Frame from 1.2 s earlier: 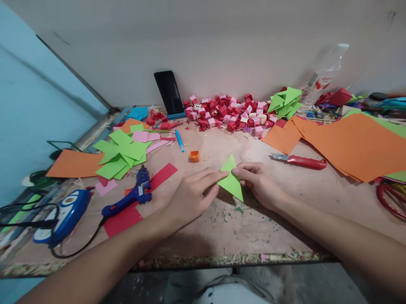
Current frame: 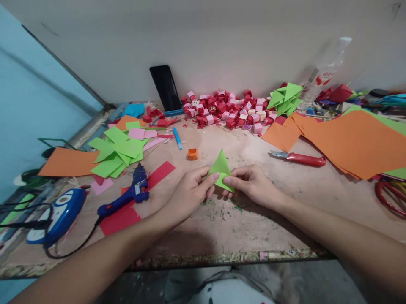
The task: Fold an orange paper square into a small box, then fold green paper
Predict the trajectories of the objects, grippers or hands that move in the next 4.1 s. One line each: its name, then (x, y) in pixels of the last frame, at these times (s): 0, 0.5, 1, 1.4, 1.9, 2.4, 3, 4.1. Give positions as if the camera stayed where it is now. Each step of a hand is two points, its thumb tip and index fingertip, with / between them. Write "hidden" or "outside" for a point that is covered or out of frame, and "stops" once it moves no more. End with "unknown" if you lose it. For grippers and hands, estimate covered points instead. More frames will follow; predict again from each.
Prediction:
folded green paper: (221, 171) (213, 164) (214, 164) (213, 162) (228, 181) (226, 186) (226, 192) (231, 209)
left hand: (220, 173)/(213, 191) (213, 164)/(209, 178) (212, 164)/(206, 179) (212, 164)/(207, 177) (214, 184)/(230, 173) (225, 180)/(217, 195) (228, 184)/(220, 197) (213, 217)/(221, 215)
right hand: (221, 180)/(222, 191) (221, 176)/(224, 186) (223, 179)/(228, 189) (225, 178)/(229, 187) (229, 170)/(237, 185) (226, 178)/(233, 190) (222, 179)/(230, 189) (234, 248)/(220, 237)

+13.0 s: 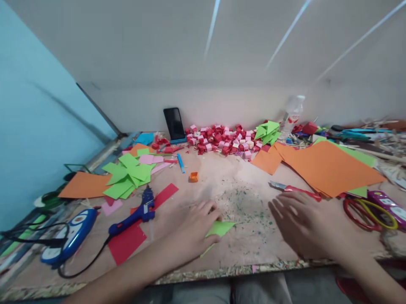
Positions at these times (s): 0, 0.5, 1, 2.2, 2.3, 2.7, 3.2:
folded green paper: (220, 229) (224, 195) (222, 215) (225, 195) (223, 205) (225, 208) (226, 205)
left hand: (218, 235)/(220, 227) (233, 195)/(222, 190) (225, 195)/(223, 199) (228, 182)/(226, 184) (228, 185)/(225, 187) (227, 194)/(224, 197) (224, 190)/(220, 195)
right hand: (280, 210)/(277, 208) (223, 183)/(228, 193) (219, 201)/(226, 210) (221, 188)/(230, 196) (220, 191)/(230, 200) (221, 197)/(229, 205) (222, 193)/(231, 204)

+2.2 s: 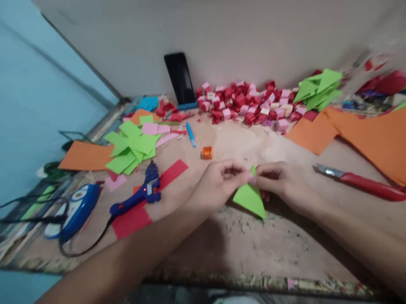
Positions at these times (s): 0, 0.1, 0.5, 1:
folded green paper: (251, 198) (247, 211) (248, 213) (251, 211)
left hand: (256, 181)/(251, 183) (254, 184)/(249, 186) (252, 195)/(247, 198) (248, 189)/(242, 195)
right hand: (245, 188)/(257, 199) (243, 192)/(256, 204) (244, 199)/(253, 209) (246, 194)/(255, 207)

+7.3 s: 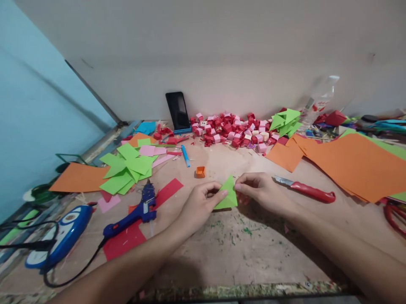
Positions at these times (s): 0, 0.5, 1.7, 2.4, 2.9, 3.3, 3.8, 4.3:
folded green paper: (227, 195) (223, 188) (230, 183) (229, 188) (232, 206) (234, 190) (234, 188) (231, 185)
left hand: (232, 191)/(230, 196) (226, 184)/(224, 190) (229, 188)/(225, 178) (223, 183)/(220, 176) (226, 192)/(230, 182) (237, 195)/(229, 203) (231, 191)/(226, 203) (231, 187)/(225, 202)
right hand: (233, 186)/(235, 193) (237, 180)/(248, 194) (235, 185)/(233, 189) (235, 185)/(229, 188) (232, 201)/(233, 205) (234, 188)/(237, 193) (232, 189)/(234, 198) (234, 188)/(231, 198)

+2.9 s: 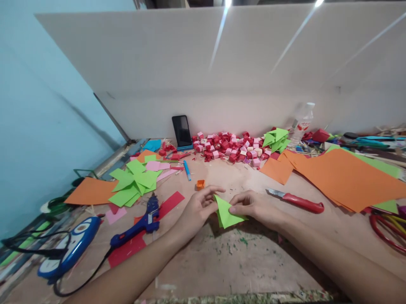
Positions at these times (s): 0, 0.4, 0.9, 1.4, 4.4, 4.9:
folded green paper: (227, 214) (228, 200) (229, 198) (226, 195) (227, 193) (226, 206)
left hand: (222, 203)/(226, 193) (232, 206)/(225, 214) (227, 202)/(223, 214) (227, 199)/(222, 213) unknown
right hand: (227, 210)/(229, 215) (229, 198)/(233, 204) (227, 200)/(230, 209) (229, 198)/(228, 209) (228, 197)/(231, 212) (227, 206)/(232, 217)

